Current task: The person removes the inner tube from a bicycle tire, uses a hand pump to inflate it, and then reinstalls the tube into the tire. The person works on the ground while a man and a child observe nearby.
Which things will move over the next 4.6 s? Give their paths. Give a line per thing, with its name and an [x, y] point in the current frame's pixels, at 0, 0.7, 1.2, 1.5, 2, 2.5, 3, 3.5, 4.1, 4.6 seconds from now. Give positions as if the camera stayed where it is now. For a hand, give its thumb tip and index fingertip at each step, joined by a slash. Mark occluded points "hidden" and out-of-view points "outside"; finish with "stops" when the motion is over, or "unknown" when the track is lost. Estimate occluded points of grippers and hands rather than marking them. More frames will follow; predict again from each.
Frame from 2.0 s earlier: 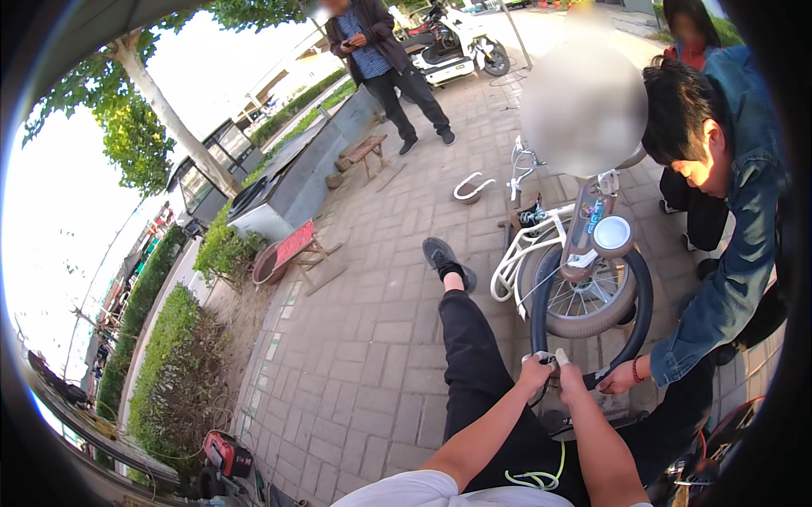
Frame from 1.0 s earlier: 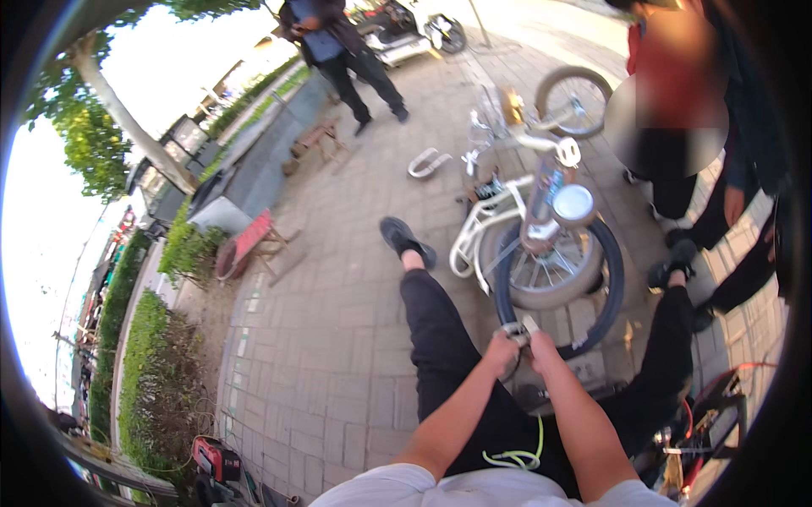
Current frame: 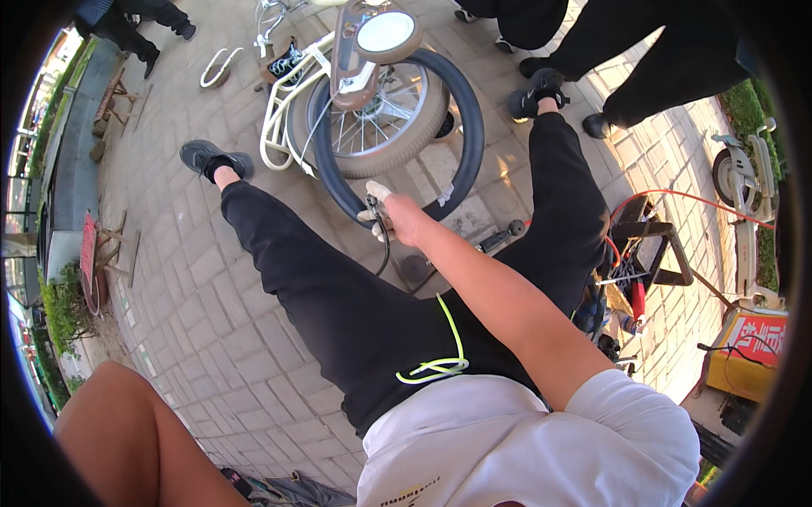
black rubber inner tube: [345, 200] [347, 198] [341, 199] [340, 183] [333, 162] [335, 153] [353, 152] [341, 166] [354, 149] [356, 148]
hand pump's black hose with metal nozzle: [386, 253] [387, 253] [385, 252] [396, 247] [388, 248] [395, 244] [418, 229] [401, 236] [413, 228] [418, 226]
left hand: [85, 356]/[54, 275] [151, 324]/[124, 241] unknown
right hand: [370, 185]/[367, 204] [371, 182]/[369, 202] [373, 181]/[369, 201] [383, 174]/[376, 198] [380, 166]/[367, 196] [383, 161]/[370, 191] [421, 151]/[403, 180] [371, 173]/[377, 187] [403, 157]/[400, 174] [389, 176]/[394, 177]

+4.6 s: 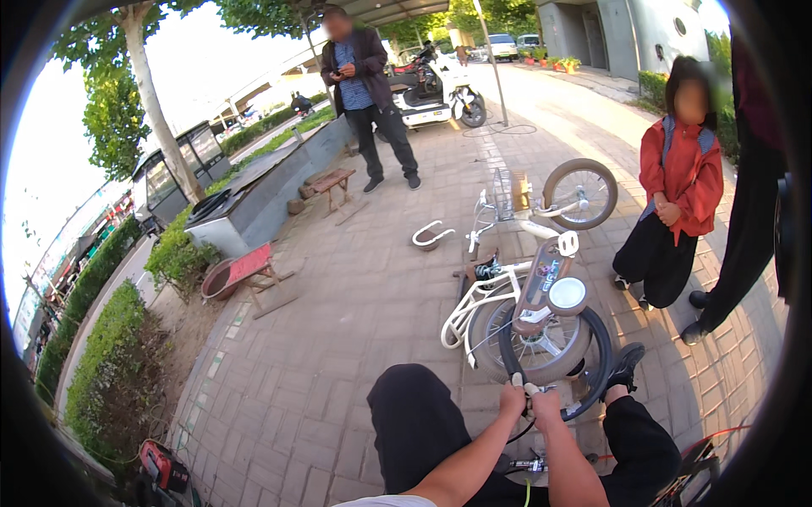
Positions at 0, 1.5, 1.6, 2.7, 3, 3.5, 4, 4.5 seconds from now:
hand pump's black hose with metal nozzle: [524, 431] [516, 433] [517, 433] [512, 435] [513, 433] [508, 436] [507, 433] [516, 432]
left hand: [518, 374]/[518, 386] [505, 360]/[510, 372] [508, 362]/[509, 372] [502, 374]/[502, 376] [503, 374]/[504, 375] [502, 376]/[504, 377] [502, 372]/[504, 375] [512, 372]/[515, 374]

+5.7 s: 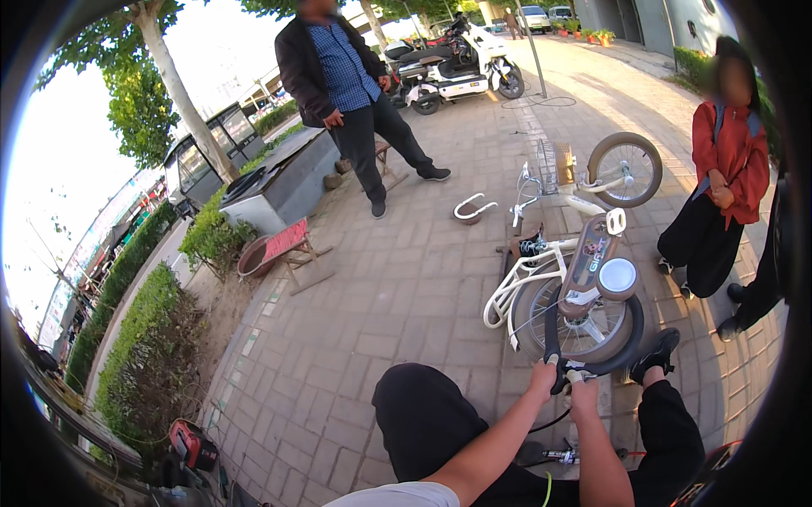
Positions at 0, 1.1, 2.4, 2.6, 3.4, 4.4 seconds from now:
black rubber inner tube: [552, 342] [551, 343] [548, 332] [548, 331] [552, 334] [562, 327]
hand pump's black hose with metal nozzle: [558, 420] [552, 418] [556, 410] [558, 412] [558, 415] [577, 405]
left hand: [554, 359]/[557, 362] [552, 361]/[556, 361] [545, 342]/[554, 353] [552, 344]/[559, 355] [552, 347]/[559, 358] [569, 337]/[577, 347]
right hand: [571, 373]/[571, 377] [564, 376]/[565, 381] [574, 359]/[564, 368] [573, 369]/[572, 368] [577, 366]/[568, 376] [593, 357]/[585, 360]

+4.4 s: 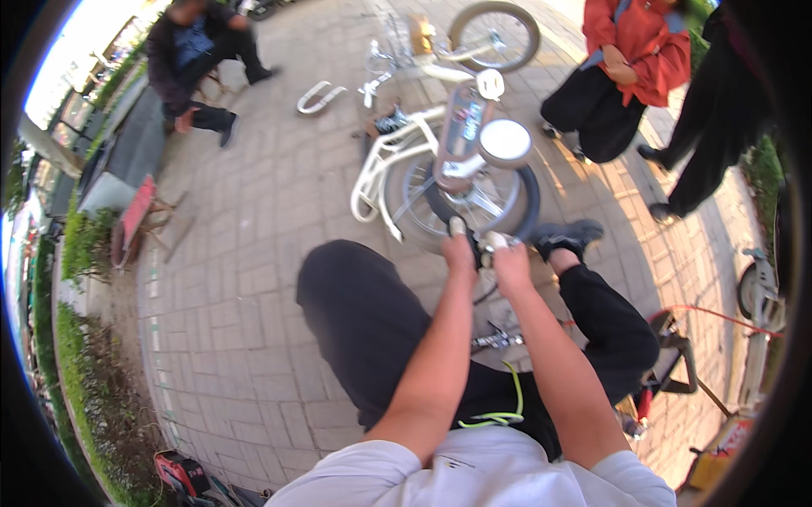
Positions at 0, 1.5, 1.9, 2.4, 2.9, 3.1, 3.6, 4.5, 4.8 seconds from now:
black rubber inner tube: [443, 209] [426, 209] [430, 206] [427, 211] [423, 221] [424, 220] [425, 222] [438, 223] [435, 222]
hand pump's black hose with metal nozzle: [488, 293] [465, 299] [470, 298] [466, 304] [457, 311] [457, 311] [459, 311] stops
left hand: [454, 218]/[467, 226] [433, 218]/[446, 225] [431, 216]/[441, 224] [420, 225]/[430, 240] [418, 233]/[429, 249] [418, 233]/[428, 250] [423, 235]/[433, 251] [442, 237]/[454, 252] [440, 236]/[453, 250]
right hand: [491, 237]/[482, 242] [472, 237]/[463, 247] [469, 237]/[459, 245] [463, 244]/[455, 255] [454, 255]/[446, 266] stops

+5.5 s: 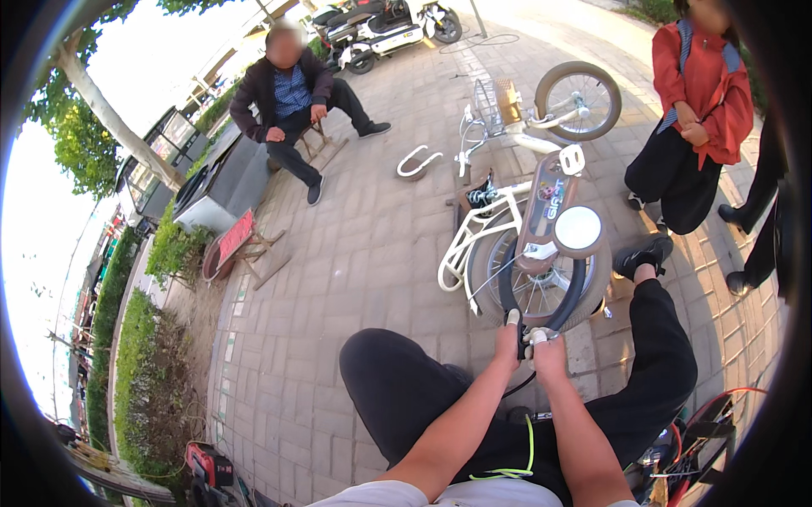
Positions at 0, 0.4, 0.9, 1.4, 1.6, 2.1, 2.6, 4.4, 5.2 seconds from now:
black rubber inner tube: [507, 299] [490, 304] [490, 309] [486, 318] [491, 318] [502, 319] [519, 333] [519, 318] [520, 315]
hand pump's black hose with metal nozzle: [525, 382] [530, 386] [526, 360] stops
left hand: [513, 309]/[522, 326] [489, 313]/[506, 323] [506, 323]/[501, 326] [490, 326]/[492, 325] [496, 321]/[497, 319] [510, 324]/[511, 322] [484, 317]/[483, 328] [502, 320]/[504, 326] [503, 317]/[508, 328]
right hand: [534, 332]/[527, 340] [589, 319]/[572, 328] [579, 330]/[573, 335] [590, 309]/[588, 314] [615, 276]/[613, 281] [543, 346]/[537, 345] [540, 338]/[542, 335] [545, 328]/[544, 342] [546, 329]/[546, 332]

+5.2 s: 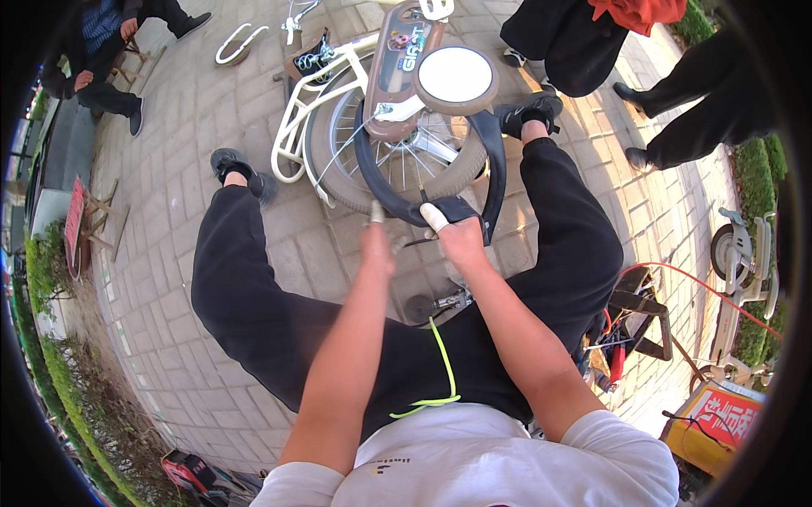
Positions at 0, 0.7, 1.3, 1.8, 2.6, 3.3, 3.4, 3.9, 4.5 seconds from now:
black rubber inner tube: [387, 198] [401, 196] [397, 213] [390, 217] [394, 199] [385, 201] [383, 199] stops
left hand: [366, 200]/[375, 210] [357, 197]/[369, 207] [394, 224]/[405, 231] [387, 226]/[396, 232] [401, 195]/[418, 205] [411, 217]/[415, 220] [413, 218]/[415, 219] [412, 218]/[416, 217] [415, 221]/[422, 223]
right hand: [426, 210]/[426, 214] [439, 205]/[439, 213] [446, 222]/[447, 222] [442, 224]/[445, 224] [428, 214]/[429, 226] [420, 216]/[420, 234] [420, 214]/[421, 233] [419, 208]/[419, 223] [419, 203]/[416, 217]

